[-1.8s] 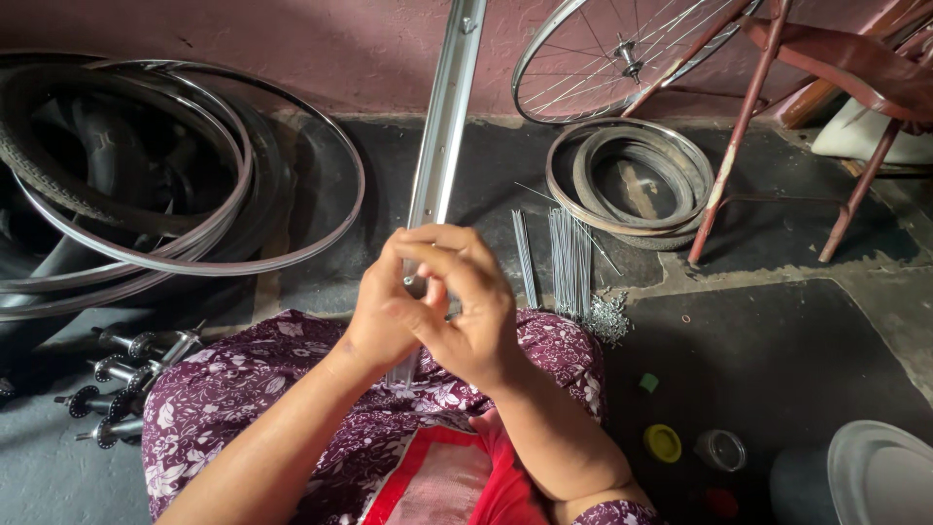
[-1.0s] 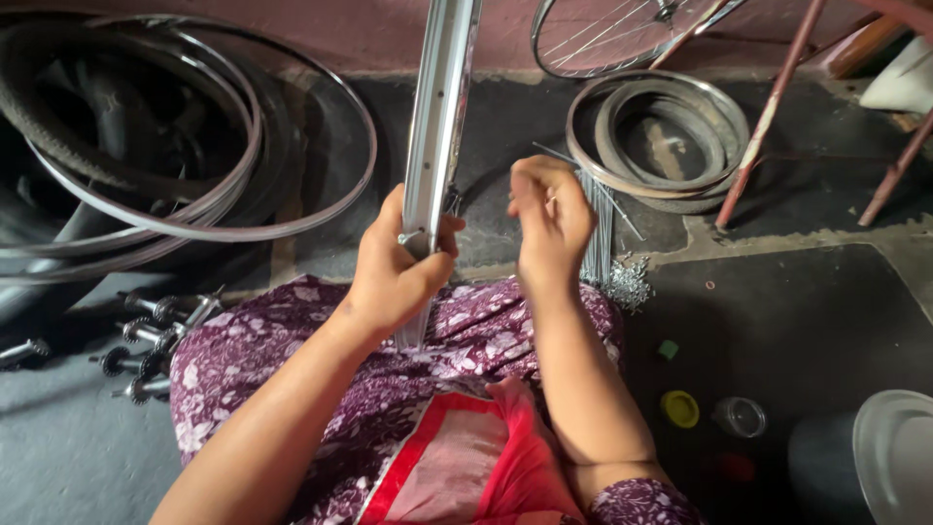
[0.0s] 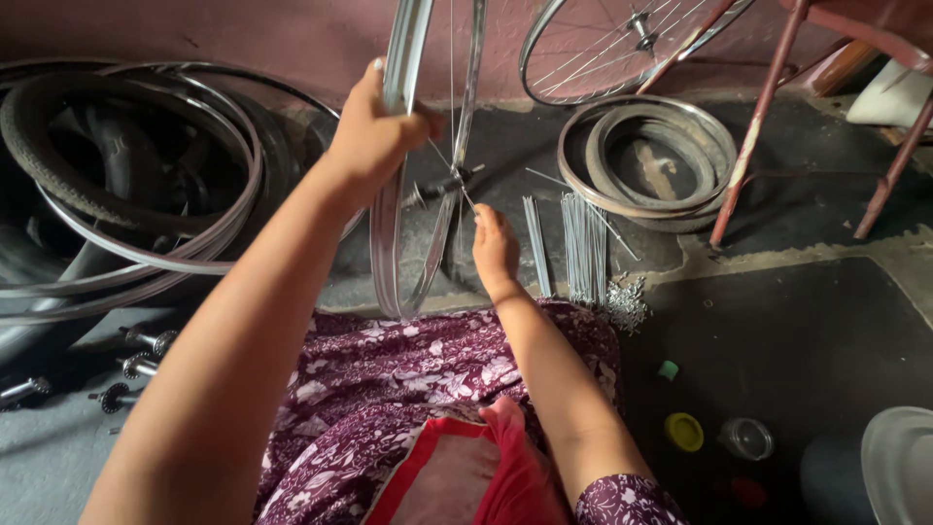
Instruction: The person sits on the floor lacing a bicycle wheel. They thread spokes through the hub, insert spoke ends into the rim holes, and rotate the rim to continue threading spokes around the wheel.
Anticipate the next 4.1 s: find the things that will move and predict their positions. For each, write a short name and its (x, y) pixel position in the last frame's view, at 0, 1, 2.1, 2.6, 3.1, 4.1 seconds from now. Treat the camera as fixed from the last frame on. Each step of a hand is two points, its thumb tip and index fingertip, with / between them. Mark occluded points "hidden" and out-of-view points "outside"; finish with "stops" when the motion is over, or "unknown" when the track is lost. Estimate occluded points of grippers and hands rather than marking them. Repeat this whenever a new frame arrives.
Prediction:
partly laced silver bicycle wheel: (426, 153) (452, 134) (428, 145) (429, 151) (417, 154) (423, 162)
left hand: (420, 129)/(421, 78) (448, 193)/(433, 173) (445, 168)/(429, 135) (450, 210)/(435, 178) (441, 233)/(419, 203) (441, 252)/(421, 221)
right hand: (478, 220)/(478, 209) (497, 235)/(493, 223) (542, 249)/(537, 238) (463, 255)/(453, 253) (430, 227)/(426, 217) (431, 230)/(430, 217)

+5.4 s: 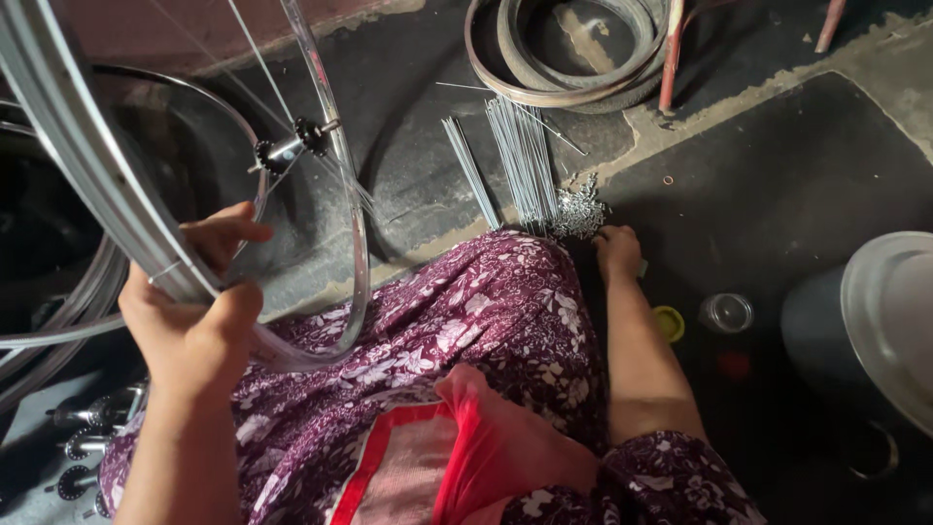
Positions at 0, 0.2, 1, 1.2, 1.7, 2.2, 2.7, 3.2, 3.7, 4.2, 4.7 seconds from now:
partly laced silver bicycle wheel: (219, 160) (208, 158) (207, 187) (213, 187) (214, 190) (238, 152) (236, 126) (237, 139) (233, 141) (237, 150) (242, 144)
small green plastic piece: (643, 268) (643, 268) (643, 268) (637, 262) (596, 270) (586, 276) (569, 286) stops
left hand: (239, 286)/(223, 253) (237, 286)/(224, 258) (238, 289)/(221, 253) (245, 287)/(229, 259) (252, 287)/(237, 246) (311, 261)/(295, 204) (321, 261)/(304, 212) (317, 251)/(303, 222) (320, 255)/(299, 224) (316, 255)/(299, 225) (323, 252)/(304, 229)
right hand: (598, 239)/(603, 231) (603, 233)/(606, 233) (656, 247)/(670, 262) (628, 259)/(652, 263) (587, 269)/(607, 261) (626, 217)/(628, 205) (333, 250)/(328, 238) (227, 285)/(221, 275) (225, 288)/(217, 281) (231, 285)/(207, 248) (231, 291)/(221, 275)

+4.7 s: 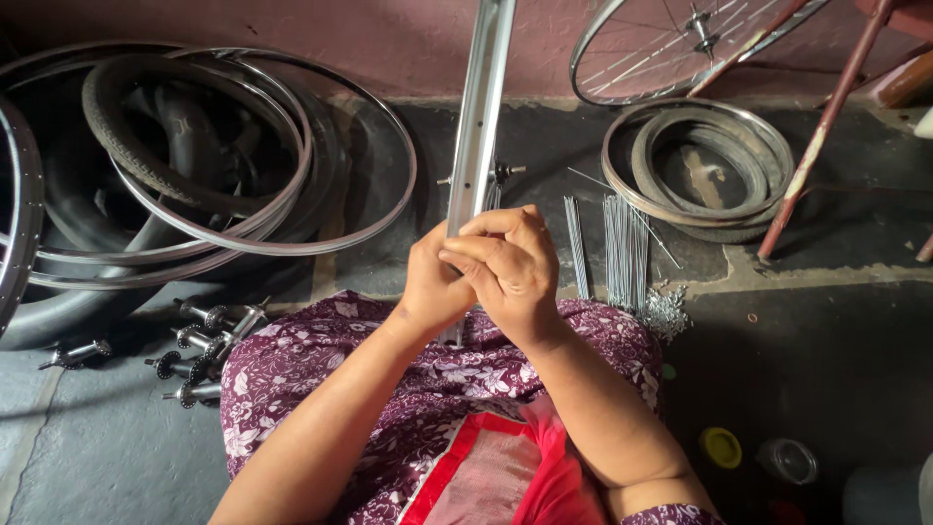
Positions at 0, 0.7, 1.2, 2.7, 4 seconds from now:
partly laced silver bicycle wheel: (474, 160) (477, 154) (474, 160) (477, 170) (505, 147)
left hand: (489, 258)/(482, 236) (490, 267)/(482, 240) (491, 260)/(482, 238) (466, 267)/(483, 227) (512, 218)/(497, 173)
right hand: (442, 256)/(451, 240) (438, 264)/(458, 239) (443, 256)/(451, 243) (488, 204)/(499, 214) (512, 268)/(504, 262)

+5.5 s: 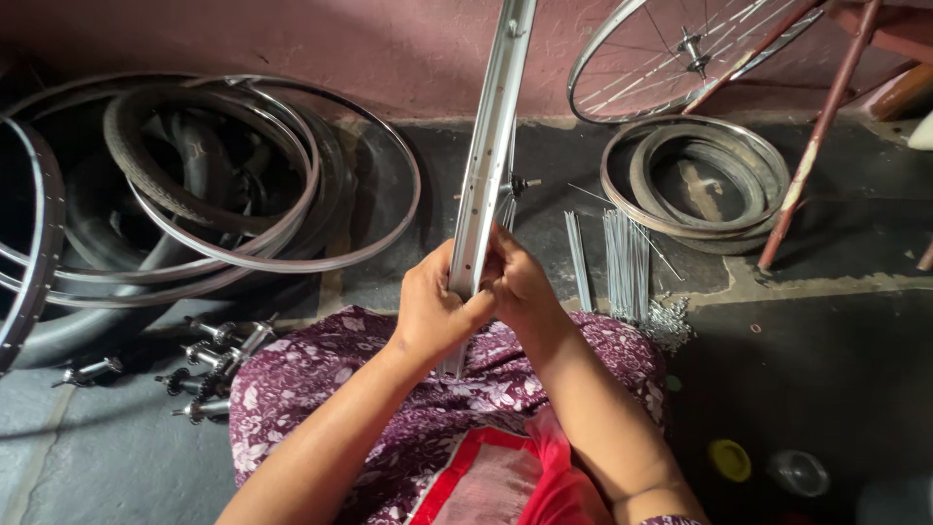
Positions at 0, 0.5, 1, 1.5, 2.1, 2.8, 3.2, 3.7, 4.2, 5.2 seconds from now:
partly laced silver bicycle wheel: (483, 182) (483, 185) (479, 184) (459, 187) (468, 198) (455, 199) (470, 187) (476, 182) stops
left hand: (488, 291)/(486, 255) (488, 287)/(461, 274) (488, 288)/(477, 250) (463, 290)/(464, 258) (435, 219)/(446, 195) (456, 229)/(459, 208) (485, 251)/(484, 232) (491, 250)/(489, 227) (495, 249)/(492, 216) (495, 259)/(491, 228)
right hand: (496, 224)/(475, 222) (504, 232)/(492, 236) (498, 234)/(483, 238) (499, 298)/(489, 300) (666, 363)/(671, 360) (670, 334)/(675, 330) (532, 236)/(535, 225) (463, 219)/(457, 206) (454, 232)/(465, 214) (457, 257)/(462, 232)

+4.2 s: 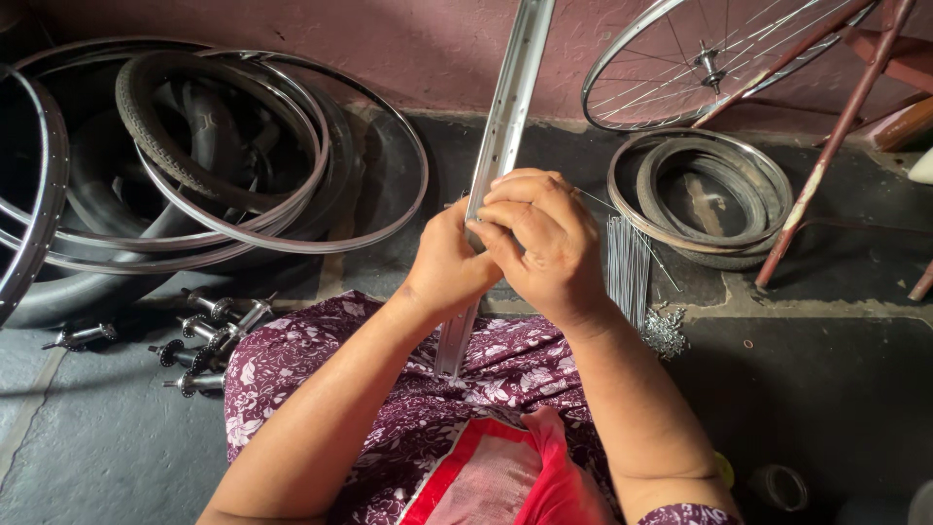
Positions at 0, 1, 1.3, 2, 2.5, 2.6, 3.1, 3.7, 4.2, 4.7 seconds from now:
partly laced silver bicycle wheel: (493, 175) (496, 176) (502, 176) (492, 180) (475, 191) (478, 190) (490, 181) (503, 149) (498, 152) (514, 180)
left hand: (507, 243)/(507, 210) (506, 253)/(504, 222) (509, 257)/(503, 230) (504, 260)/(505, 230) (478, 265)/(480, 246) (481, 265)/(483, 247) (495, 219)/(494, 205) (495, 254)/(452, 196) (493, 262)/(479, 237) (521, 266)/(499, 232)
right hand: (471, 222)/(485, 206) (472, 248)/(480, 223) (467, 246)/(481, 221) (468, 241)/(477, 227) (524, 210)/(528, 213) (499, 221)/(509, 228) (510, 224)/(515, 225) (525, 237)/(524, 216) (523, 246)/(519, 243) (533, 235)/(520, 238)

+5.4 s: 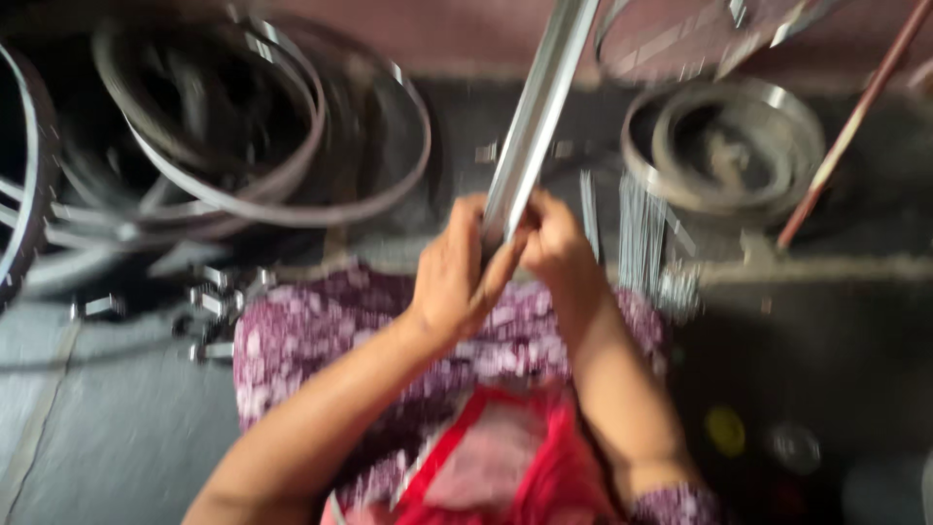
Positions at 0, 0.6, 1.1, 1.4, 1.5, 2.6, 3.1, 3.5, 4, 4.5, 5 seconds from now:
partly laced silver bicycle wheel: (522, 153) (525, 148) (473, 159) (471, 151) (476, 149) (510, 126) (497, 122) stops
left hand: (519, 242)/(491, 204) (502, 255)/(509, 198) (450, 247)/(460, 199) (446, 231)/(456, 182) (451, 233)/(463, 184) (507, 240)/(507, 203) (510, 239)/(507, 193) (511, 238)/(504, 190) (510, 238)/(499, 190) (507, 243)/(498, 201) (504, 244)/(497, 200)
right hand: (529, 195)/(516, 189) (519, 195)/(504, 193) (659, 295)/(663, 287) (661, 336)/(668, 327) (658, 334)/(666, 327) (625, 219)/(627, 208) (492, 212)/(481, 193) (485, 218)/(474, 199) (483, 208)/(481, 190) (465, 213)/(478, 195) (467, 211)/(482, 196)

